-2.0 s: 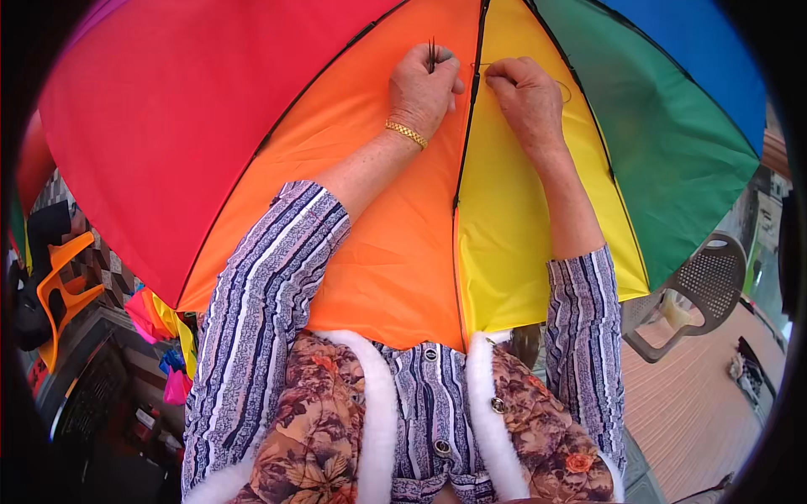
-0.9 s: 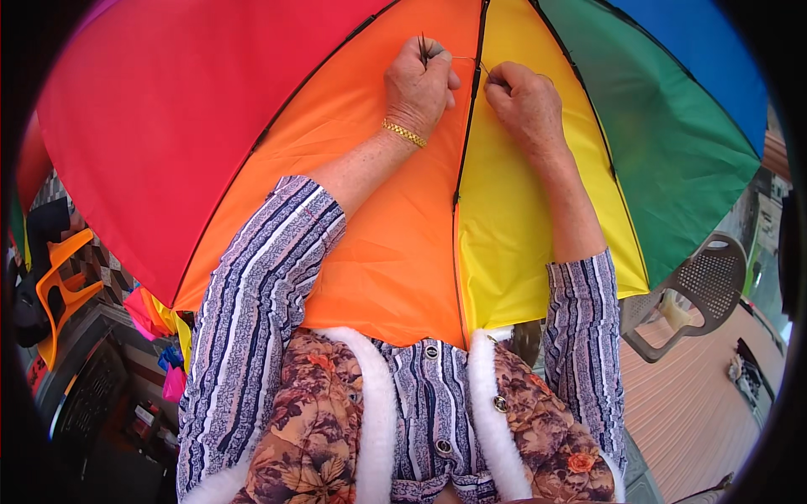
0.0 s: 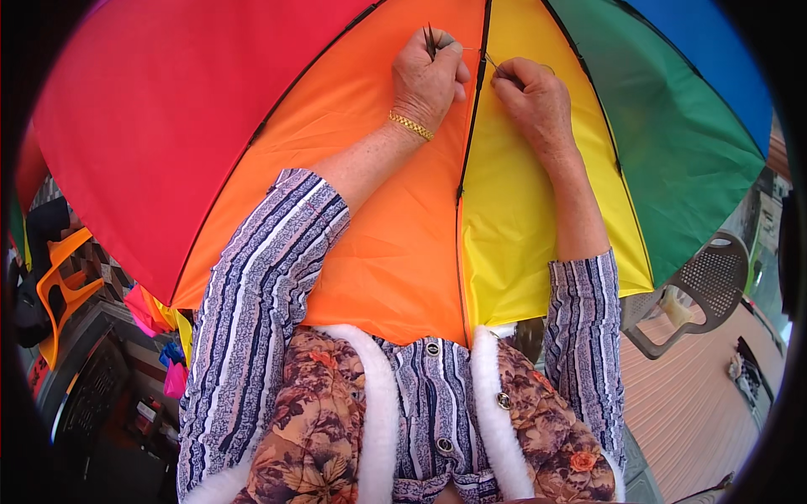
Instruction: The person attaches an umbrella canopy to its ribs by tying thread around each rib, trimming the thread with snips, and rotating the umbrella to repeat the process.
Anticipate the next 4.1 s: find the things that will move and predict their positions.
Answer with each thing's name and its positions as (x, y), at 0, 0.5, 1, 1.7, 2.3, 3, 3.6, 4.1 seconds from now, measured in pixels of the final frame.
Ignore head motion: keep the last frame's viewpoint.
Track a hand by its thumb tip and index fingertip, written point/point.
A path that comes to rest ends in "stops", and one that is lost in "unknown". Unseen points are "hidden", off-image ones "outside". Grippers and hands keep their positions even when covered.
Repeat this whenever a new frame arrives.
small black thread snips: (431, 45) (434, 43) (434, 43) (430, 40) (445, 41) stops
left hand: (457, 45)/(455, 52) (459, 45)/(456, 50) (461, 45)/(458, 51) (458, 37)/(455, 42) (474, 38)/(470, 43) (477, 45)/(470, 50) stops
right hand: (501, 79)/(501, 76) (503, 76)/(503, 74) (506, 70)/(509, 69) (474, 75)/(489, 83) (481, 77)/(490, 83) (508, 61)/(508, 55) (514, 88)/(520, 79) (512, 86)/(516, 86)

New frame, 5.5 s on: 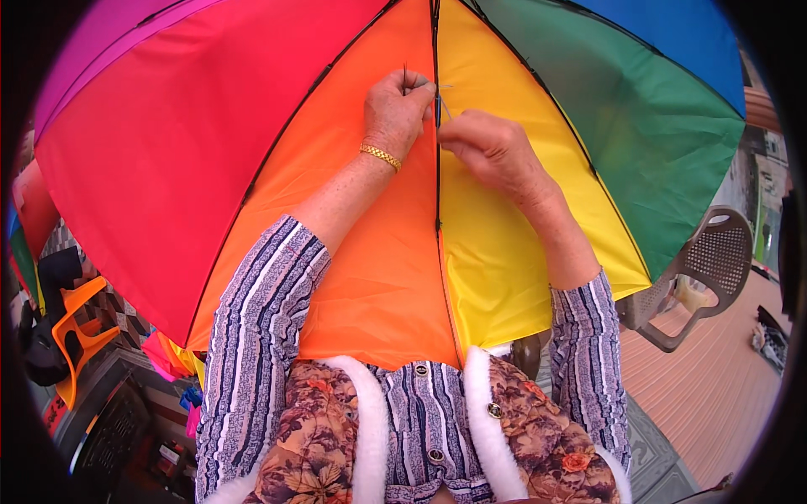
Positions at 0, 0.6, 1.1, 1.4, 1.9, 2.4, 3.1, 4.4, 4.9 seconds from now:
small black thread snips: (405, 83) (405, 82) (406, 84) (404, 82) (405, 80) (404, 81) (406, 79) (377, 87) (417, 83)
needle with dark thread: (446, 108) (464, 113) (470, 112) (472, 118) (458, 94) (454, 98) (451, 93) (502, 88) (547, 87)
left hand: (432, 84)/(427, 89) (433, 87)/(429, 93) (434, 87)/(429, 93) (433, 84)/(427, 90) (434, 80)/(429, 85) (433, 80)/(428, 87) (434, 80)/(430, 86) (410, 83)/(404, 87) (423, 89)/(411, 67)
right hand: (452, 134)/(456, 133) (487, 149)/(487, 139) (479, 163)/(466, 154) (489, 115)/(486, 105) (467, 89)/(467, 94) (471, 98)/(471, 98) (463, 99)/(458, 93) (585, 105)/(580, 109) (667, 114)/(664, 116)

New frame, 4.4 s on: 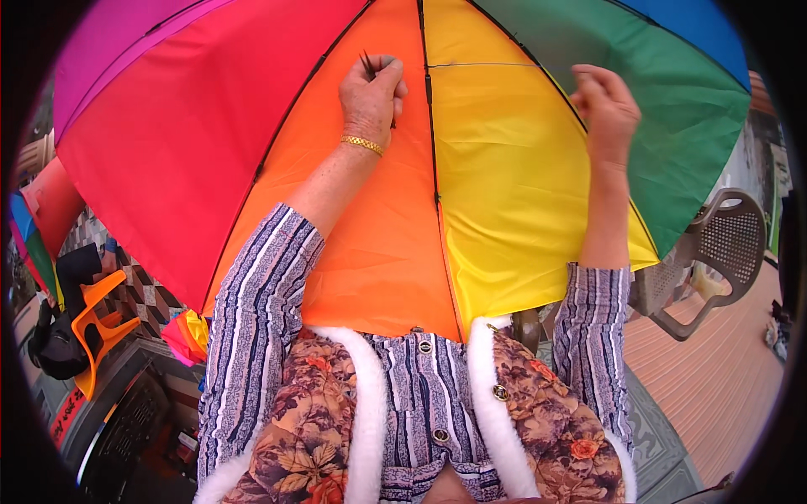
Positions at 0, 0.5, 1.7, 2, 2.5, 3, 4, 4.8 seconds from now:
small black thread snips: (371, 71) (410, 64) (410, 46) (402, 42) (395, 44) (391, 48) (381, 44) (400, 54)
needle with dark thread: (498, 64) (542, 60) (450, 52) (451, 50) (439, 42) (439, 55) (439, 84) (496, 88)
left hand: (403, 64)/(398, 69) (416, 69)/(403, 49) (440, 51)/(435, 52) (435, 45)/(427, 46) (428, 46)/(422, 47) (427, 41)/(423, 43) (414, 31)/(410, 39) (419, 63)/(400, 67)
right hand: (585, 78)/(579, 82) (669, 84)/(667, 86) (431, 80)/(426, 69) (441, 66)/(436, 64) (431, 52)/(426, 54) (430, 45)/(426, 48) (454, 91)/(452, 98) (571, 100)/(564, 97)

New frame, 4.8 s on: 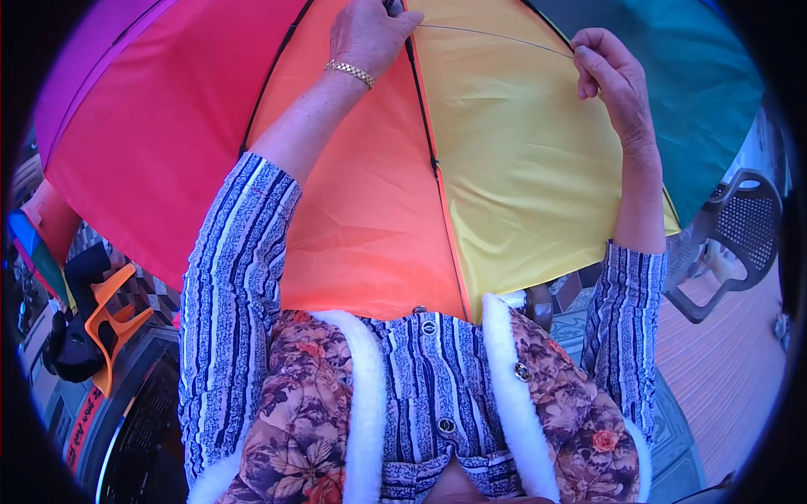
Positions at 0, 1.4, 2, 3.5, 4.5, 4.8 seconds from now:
small black thread snips: (390, 6) hidden (408, 20) hidden hidden (384, 41)
left hand: (412, 14)/(391, 19) (398, 11)/outside (420, 22)/(415, 10) outside outside outside
right hand: (582, 48)/(574, 44) (644, 62)/(624, 42) (724, 51)/(712, 32) (427, 43)/(421, 30) (427, 5)/outside outside

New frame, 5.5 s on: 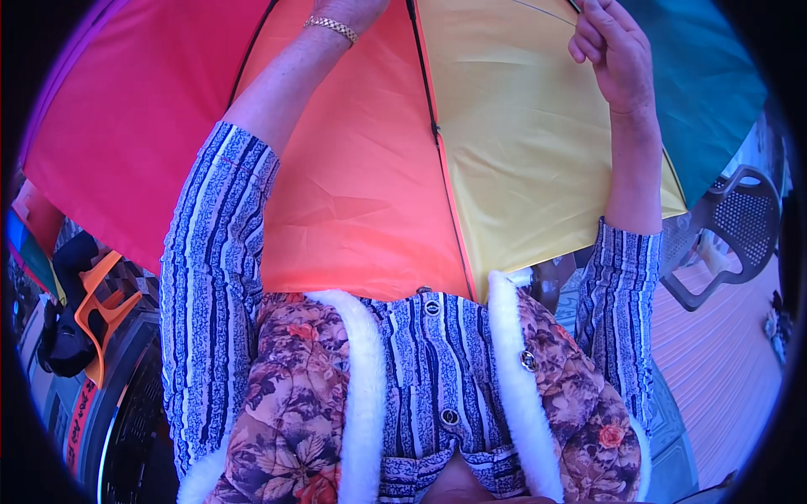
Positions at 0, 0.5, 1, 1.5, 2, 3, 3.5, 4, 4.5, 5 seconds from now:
right hand: outside/(587, 4) (666, 13)/(650, 1) unknown

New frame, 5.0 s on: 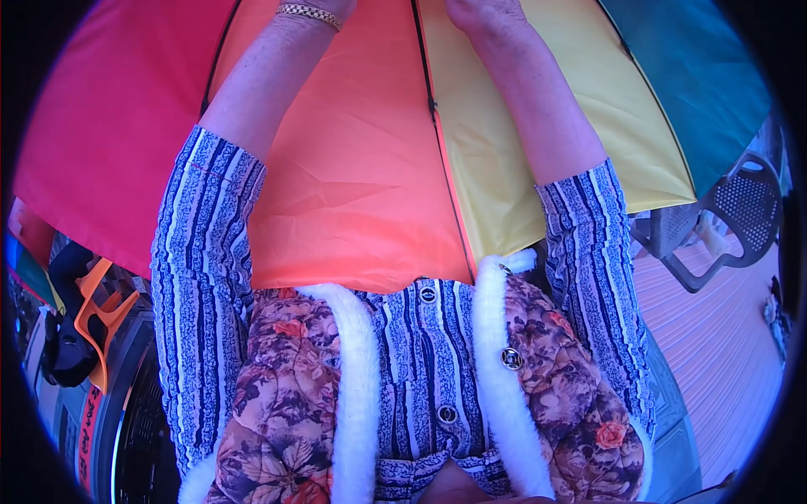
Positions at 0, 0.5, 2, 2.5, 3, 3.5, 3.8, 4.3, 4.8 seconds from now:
needle with dark thread: hidden hidden (562, 8) outside outside outside outside outside outside
right hand: outside outside (658, 3)/(648, 2) unknown

